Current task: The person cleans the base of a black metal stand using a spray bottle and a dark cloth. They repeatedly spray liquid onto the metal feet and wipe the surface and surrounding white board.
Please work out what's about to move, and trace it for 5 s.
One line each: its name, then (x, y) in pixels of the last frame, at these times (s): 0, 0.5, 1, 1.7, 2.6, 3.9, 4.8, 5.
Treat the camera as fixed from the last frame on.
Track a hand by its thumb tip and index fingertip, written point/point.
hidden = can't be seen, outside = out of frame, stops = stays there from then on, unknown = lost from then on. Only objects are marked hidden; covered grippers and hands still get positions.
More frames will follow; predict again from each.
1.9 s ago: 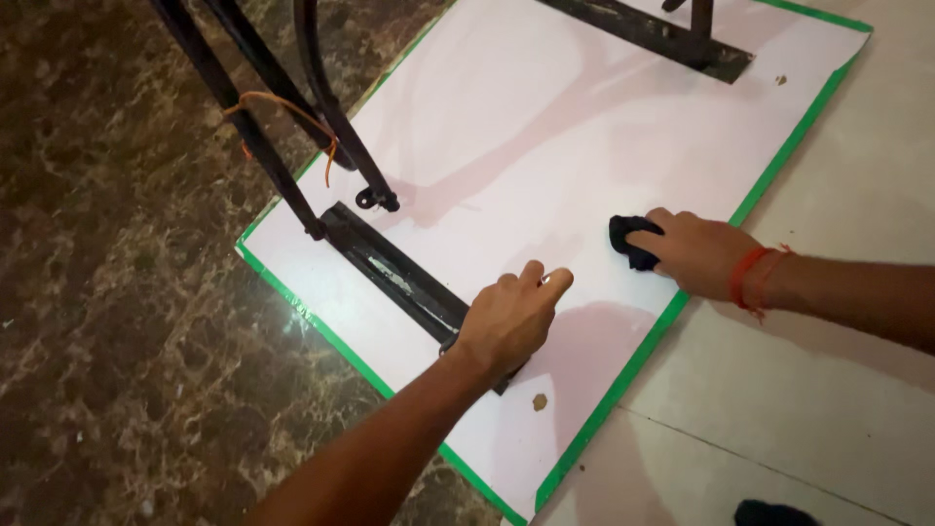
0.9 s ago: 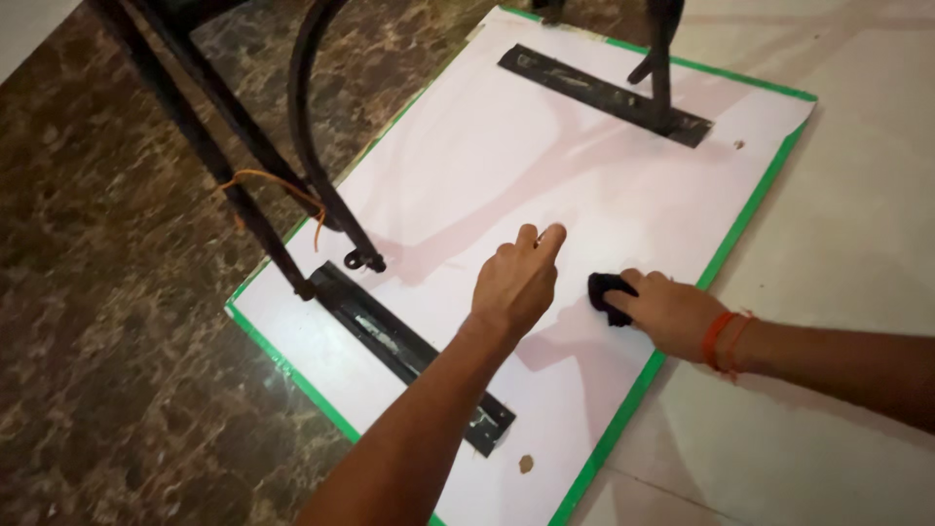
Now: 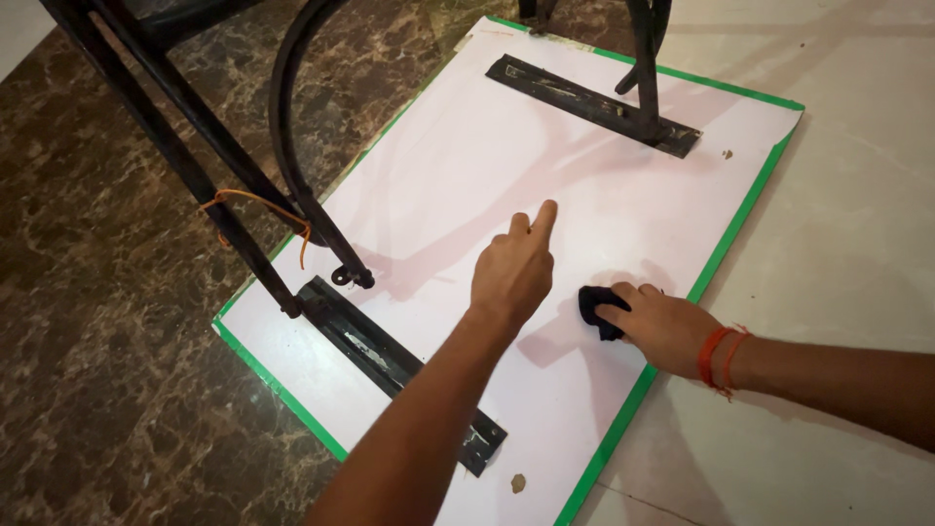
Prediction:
small dark spray bottle: hidden (359, 379) (224, 474) (208, 465) hidden hidden (214, 451) (214, 451)
dark cloth: (602, 310) (635, 229) (536, 244) (399, 280) (386, 325) (429, 372) (475, 420) (441, 347)
left hand: (537, 254)/(546, 207) (396, 383)/(348, 336) (254, 440)/(191, 434) (220, 437)/(181, 431) (225, 368)/(95, 356) (298, 199)/(182, 173) (372, 413)/(366, 397) (376, 437)/(371, 420)
right hand: (630, 340)/(600, 314) (642, 253)/(639, 228) (560, 257)/(533, 243) (422, 288)/(396, 279) (406, 326)/(377, 312) (451, 365)/(411, 365) (504, 427)/(461, 434) (470, 344)/(431, 346)

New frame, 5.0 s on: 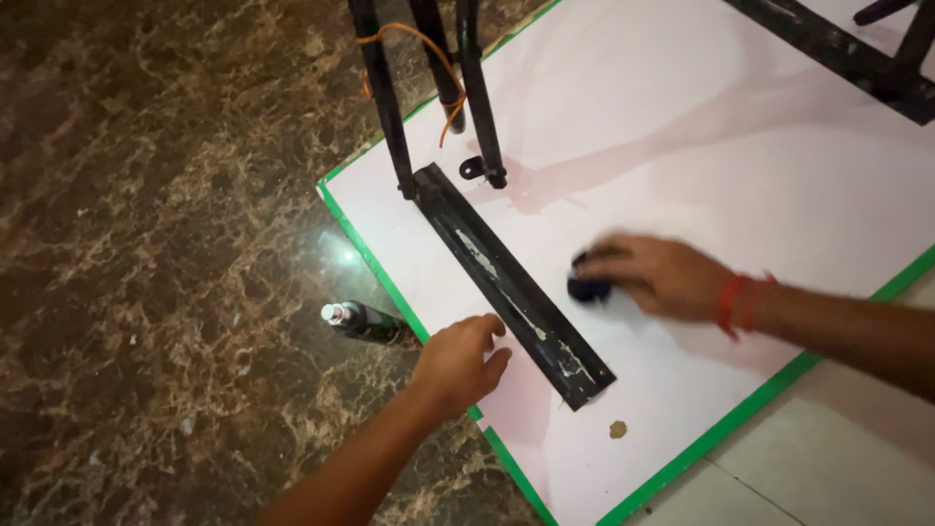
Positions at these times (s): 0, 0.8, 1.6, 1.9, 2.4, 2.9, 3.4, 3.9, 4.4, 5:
dark cloth: (590, 279) (645, 244) (613, 177) (565, 197) (548, 281) (704, 210) (646, 202) (617, 306) (576, 259) (651, 307)
left hand: (505, 353)/(498, 335) (510, 356)/(504, 340) (525, 354)/(522, 337) (540, 349)/(519, 366) (562, 351)/(517, 378) (542, 363)/(520, 366) (556, 364)/(532, 369) (541, 376)/(537, 352) (529, 384)/(526, 365) (528, 393)/(522, 376)
right hand: (624, 284)/(581, 276) (674, 247)/(641, 235) (631, 212)/(607, 176) (591, 201)/(559, 183) (568, 308)/(543, 293) (726, 195)/(703, 173) (674, 234)/(640, 204) (639, 321)/(611, 311) (607, 293)/(562, 274) (682, 327)/(633, 314)

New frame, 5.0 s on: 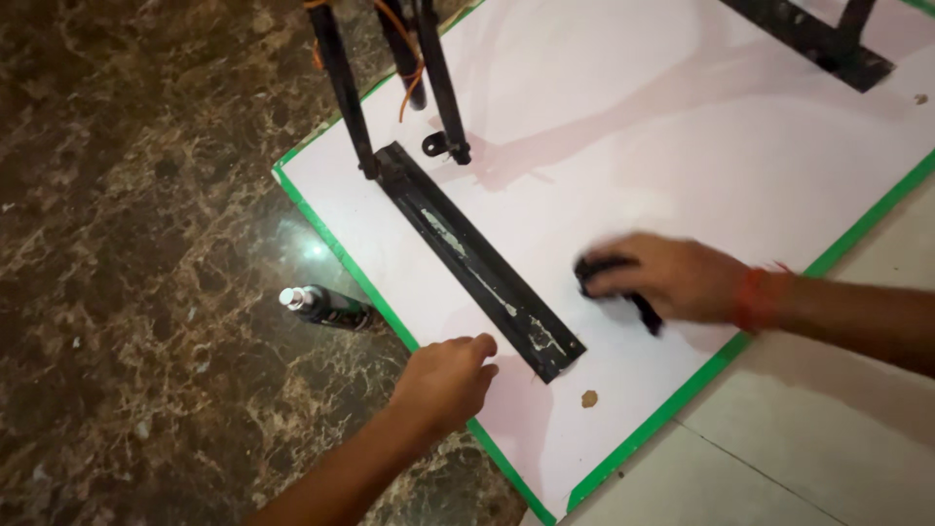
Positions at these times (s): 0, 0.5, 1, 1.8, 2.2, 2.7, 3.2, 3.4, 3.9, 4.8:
dark cloth: (609, 282) (609, 283) (669, 224) (666, 219) (668, 217) (668, 217) (668, 217) (668, 217) (657, 219) (652, 216)
left hand: (494, 372)/(488, 357) (497, 374)/(491, 358) (499, 375)/(492, 357) (501, 375)/(493, 357) (498, 377)/(493, 359) (504, 369)/(489, 374) (503, 379)/(490, 381) (508, 387)/(488, 390) stops
right hand: (638, 300)/(593, 290) (668, 298)/(595, 302) (680, 233)/(650, 196) (708, 234)/(639, 203) (701, 225)/(640, 198) (697, 194)/(722, 194) (741, 200)/(690, 185) (728, 214)/(656, 188) (688, 211)/(635, 202) (693, 247)/(645, 208)

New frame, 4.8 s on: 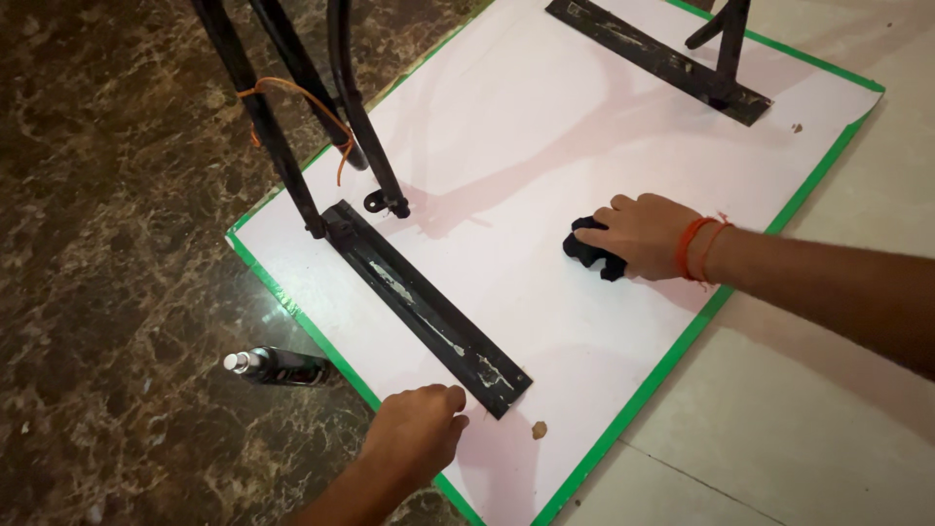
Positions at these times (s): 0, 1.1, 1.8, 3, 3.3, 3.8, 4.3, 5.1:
dark cloth: (593, 248) (588, 228) (588, 227) (595, 195) (588, 195) (562, 241) (571, 225) (537, 249)
left hand: (463, 425)/(450, 421) (455, 429)/(445, 422) (456, 434)/(445, 426) (454, 433)/(448, 419) (453, 435)/(446, 423) (465, 423)/(460, 407) (467, 433)/(460, 415) (476, 393)/(469, 376)
right hand: (634, 274)/(587, 241) (623, 246)/(582, 220) (619, 234)/(585, 229) (622, 213)/(587, 191) (611, 207)/(586, 191) (583, 254)/(567, 256) (588, 241)/(572, 235) (563, 260)/(538, 245)

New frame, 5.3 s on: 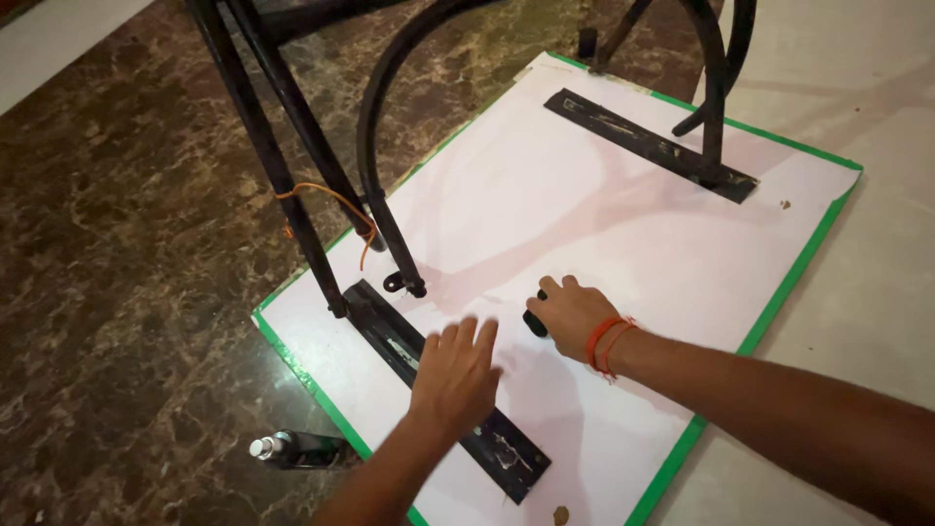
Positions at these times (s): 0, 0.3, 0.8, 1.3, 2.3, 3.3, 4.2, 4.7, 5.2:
dark cloth: (538, 316) (532, 305) (534, 336) (552, 302) (544, 391) (509, 343) (533, 343) (591, 429) (583, 359)
left hand: (498, 371)/(490, 321) (500, 299)/(479, 261) (456, 255)/(421, 241) (444, 281)/(418, 281) (472, 287)/(444, 278) (452, 283)/(420, 269) (441, 293)/(407, 282) stops
right hand: (562, 326)/(537, 309) (557, 311)/(535, 302) (552, 359)/(533, 349) (578, 318)/(554, 312) (574, 393)/(541, 395) (540, 346)/(507, 336) (562, 340)/(527, 344) (624, 443)/(595, 455) (611, 372)/(583, 369)

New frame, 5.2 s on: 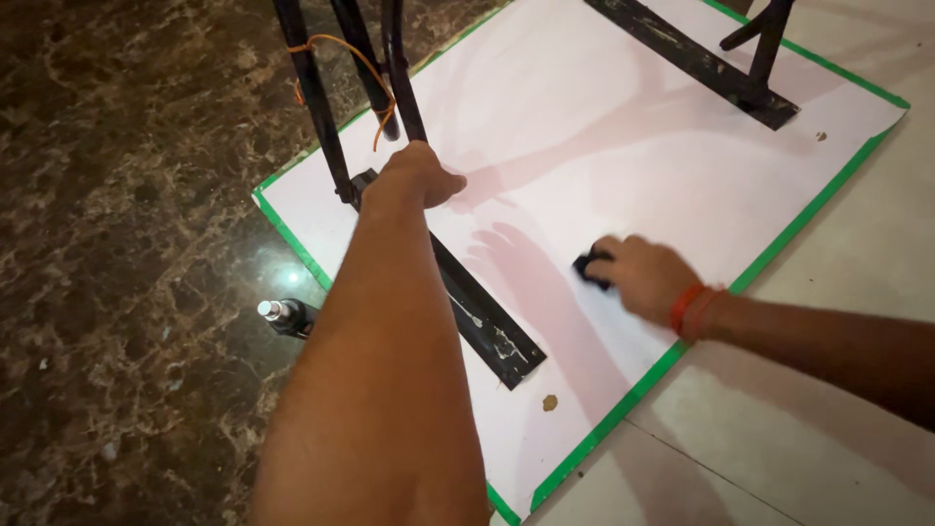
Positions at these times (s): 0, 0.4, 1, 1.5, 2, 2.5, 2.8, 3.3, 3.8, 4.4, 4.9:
dark cloth: (593, 267) (574, 350) (577, 316) (559, 277) (549, 264) (508, 170) (514, 162) (485, 212) (503, 183) (482, 224) (491, 261)
left hand: (461, 183)/(425, 173) (463, 183)/(426, 172) (464, 191)/(430, 173) (472, 199)/(439, 190) (468, 192)/(437, 184) (486, 158)/(466, 165) (471, 171)/(453, 183) (436, 202)/(434, 194) (431, 213)/(432, 194) (427, 223)/(419, 224) (450, 222)/(439, 213)
right hand: (619, 281)/(592, 277) (610, 354)/(569, 361) (598, 331)/(577, 333) (581, 294)/(557, 288) (577, 270)/(538, 276) (531, 176)/(502, 169) (535, 162)/(516, 162) (496, 218)/(478, 215) (520, 199)/(498, 187) (501, 246)/(480, 240) (513, 265)/(491, 268)

